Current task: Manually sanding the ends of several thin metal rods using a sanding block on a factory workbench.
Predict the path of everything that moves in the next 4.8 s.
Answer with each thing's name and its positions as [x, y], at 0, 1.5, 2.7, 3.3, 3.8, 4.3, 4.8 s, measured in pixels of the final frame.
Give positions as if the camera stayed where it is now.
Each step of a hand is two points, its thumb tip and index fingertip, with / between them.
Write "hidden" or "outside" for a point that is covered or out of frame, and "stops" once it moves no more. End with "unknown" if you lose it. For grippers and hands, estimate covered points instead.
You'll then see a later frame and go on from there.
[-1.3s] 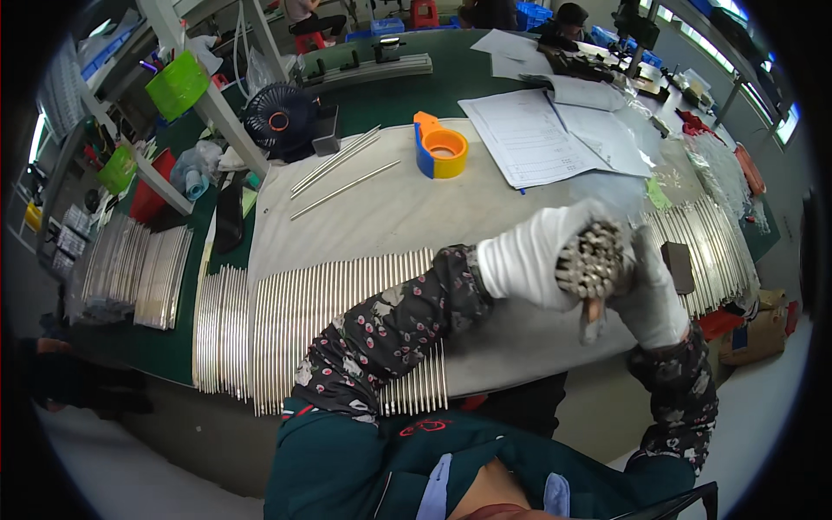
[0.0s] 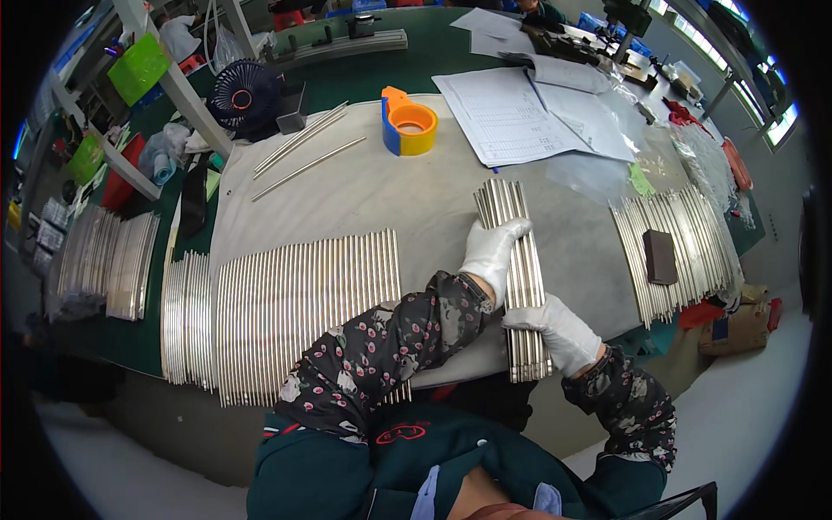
bundle of thin metal rods: [519, 278] [503, 303] [494, 303] [488, 302] [528, 307] stops
left hand: [525, 220]/[519, 227] [509, 380]/[541, 325] [500, 383]/[533, 328] [488, 383]/[524, 327] [538, 267]/[556, 213] [537, 240]/[557, 208] [561, 276]/[586, 244]
right hand: [504, 319]/[503, 312] [577, 313]/[591, 267] [562, 324]/[573, 270] [539, 339]/[554, 279] [623, 379]/[623, 353] [608, 356]/[622, 335] [648, 297]/[686, 290]

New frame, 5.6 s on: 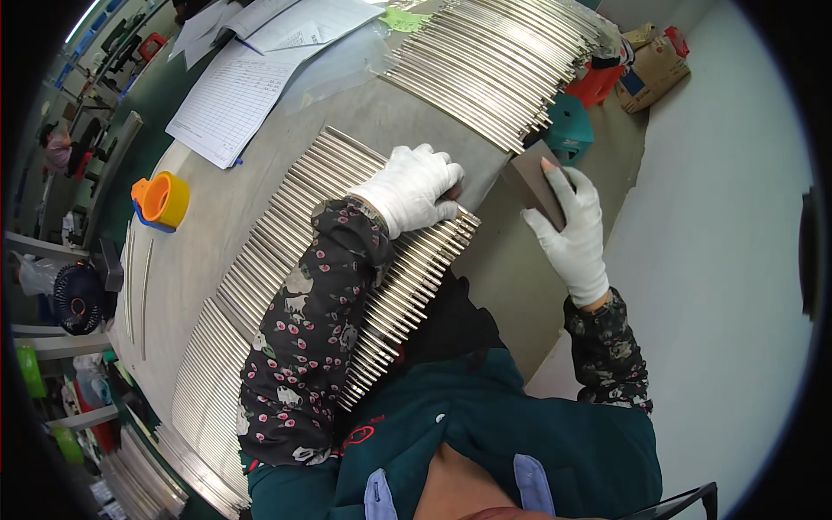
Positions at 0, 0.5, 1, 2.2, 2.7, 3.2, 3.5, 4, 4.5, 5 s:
brown sanding block: [543, 185] [544, 192] [550, 188] [547, 215] [491, 244] [545, 202] [546, 202] [521, 209] [547, 192] [553, 203]
thin metal rod: [400, 166] [401, 163] [403, 165] [413, 152] stops
left hand: [455, 215]/[450, 194] [460, 209]/[453, 198] [461, 209]/[455, 199] [456, 214]/[455, 203] [463, 207]/[454, 206] [466, 207]/[457, 198] [462, 208]/[458, 201] [466, 207]/[458, 200] [466, 206]/[458, 198] [456, 198]/[457, 182]
right hand: [527, 213]/[546, 165] [524, 230]/[534, 183] [529, 228]/[537, 183] [537, 241]/[550, 201] [507, 257]/[508, 211] [535, 231]/[545, 188] [527, 237]/[533, 193] [513, 252]/[509, 204] [525, 230]/[531, 187] [541, 234]/[555, 190]

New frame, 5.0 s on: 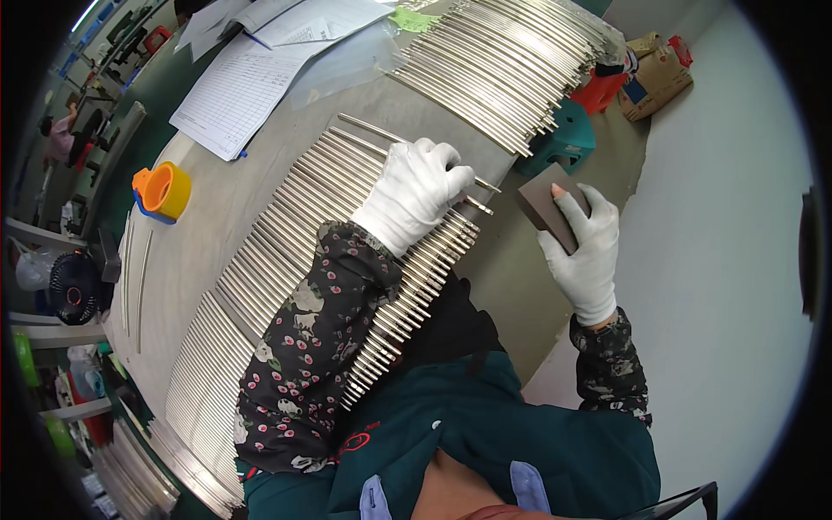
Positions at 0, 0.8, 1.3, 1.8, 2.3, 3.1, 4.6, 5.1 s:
brown sanding block: [556, 205] [493, 245] [499, 237] [551, 201] [545, 217] [499, 238] [551, 217] [534, 210]
thin metal rod: hidden [402, 176] [402, 176] [409, 176] [417, 156] stops
thin metal rod: hidden hidden hidden hidden [397, 182] [405, 178] [410, 164] [410, 164]
left hand: [458, 198]/[460, 182] [460, 220]/[462, 209] [463, 217]/[462, 209] [470, 217]/[467, 206] [455, 230]/[450, 215] [463, 212]/[453, 208] [447, 233]/[443, 217] [455, 224]/[454, 213]
right hand: [543, 236]/[558, 192] [506, 265]/[504, 218] [508, 259]/[506, 216] [545, 228]/[554, 185] [539, 247]/[547, 203] [513, 255]/[510, 209] [543, 246]/[553, 202] [512, 253]/[515, 207]

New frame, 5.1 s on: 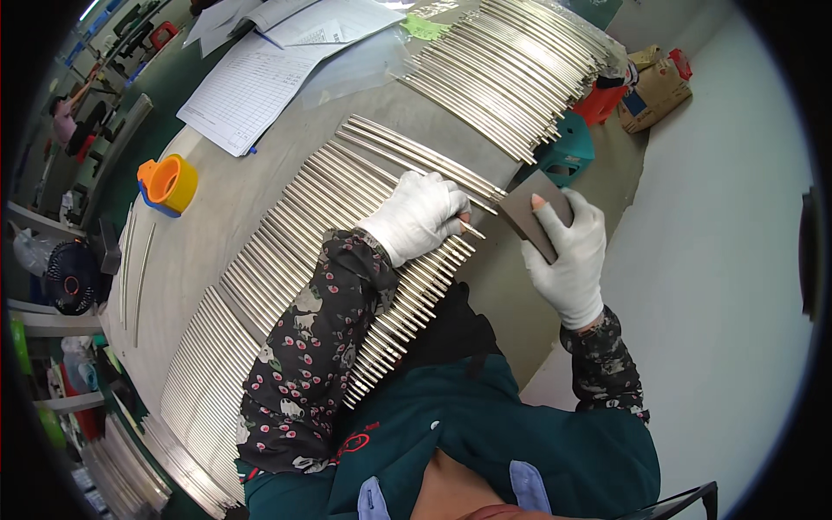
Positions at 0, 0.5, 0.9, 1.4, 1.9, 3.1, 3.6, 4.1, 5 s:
brown sanding block: [537, 214] [547, 210] [549, 217] [542, 231] [540, 214] [541, 209] [546, 219] [528, 239] [494, 262]
left hand: [459, 228]/[458, 217] [465, 226]/[458, 218] [467, 218]/[462, 206] [454, 237]/[450, 225] [464, 229]/[455, 221] [461, 227]/[459, 218] [460, 223]/[460, 208] [446, 247]/[448, 234] [448, 242]/[451, 232]
right hand: [515, 256]/[519, 211] [528, 245]/[535, 204] [542, 244]/[552, 202] [537, 260]/[545, 220] [522, 254]/[529, 210] [523, 245]/[532, 205] [536, 248]/[547, 204] [521, 269]/[530, 225] [501, 285]/[500, 244]

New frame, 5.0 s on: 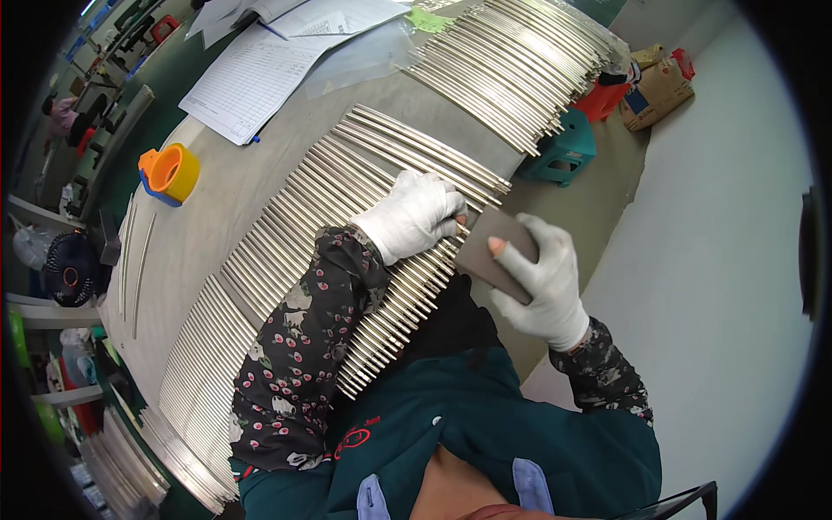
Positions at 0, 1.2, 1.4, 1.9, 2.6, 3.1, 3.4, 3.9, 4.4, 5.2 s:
brown sanding block: [498, 252] [549, 218] [546, 221] [484, 260] [520, 226] [547, 207] [487, 251] [509, 237] [545, 228] [506, 246]
thin metal rod: hidden [392, 193] [397, 189] [399, 186] [402, 186] [402, 185] [400, 184] [399, 185] [408, 176] [408, 176]
left hand: [451, 233]/[454, 222] [443, 243]/[440, 225] [448, 241]/[441, 227] [463, 223]/[449, 218] [465, 221]/[448, 219] [459, 224]/[450, 218] [455, 229]/[452, 222] [455, 228]/[453, 218] [438, 248]/[435, 229] [448, 239]/[446, 229]
right hand: [505, 277]/[504, 234] [539, 248]/[552, 204] [537, 252]/[549, 208] [502, 277]/[500, 232] [509, 264]/[508, 220] [538, 236]/[547, 192] [498, 277]/[495, 233] [514, 264]/[519, 218] [536, 261]/[549, 215] [511, 267]/[515, 225]

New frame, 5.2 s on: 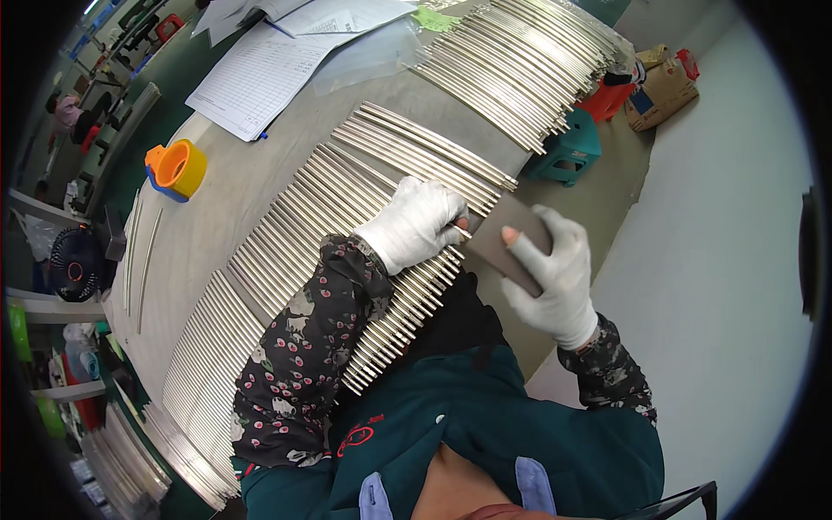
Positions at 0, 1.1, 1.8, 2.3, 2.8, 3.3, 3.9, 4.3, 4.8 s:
brown sanding block: [511, 243] [542, 228] [539, 218] [549, 212] [542, 220] [551, 215] [543, 230] [519, 231] [505, 235]
thin metal rod: hidden [392, 201] [401, 195] [400, 197] [403, 197] [403, 196] [406, 183] stops
left hand: [453, 237]/[451, 227] [438, 253]/[436, 233] [458, 237]/[449, 228] [454, 240]/[449, 227] [455, 237]/[449, 228] [454, 239]/[450, 227] [438, 255]/[435, 237] [447, 244]/[444, 230] [447, 244]/[444, 232]
right hand: [516, 264]/[520, 223] [534, 259]/[543, 215] [522, 257]/[528, 215] [531, 251]/[539, 207] [524, 258]/[531, 214] [533, 251]/[543, 207] [535, 261]/[546, 217] [505, 273]/[508, 228] [499, 281]/[493, 242]

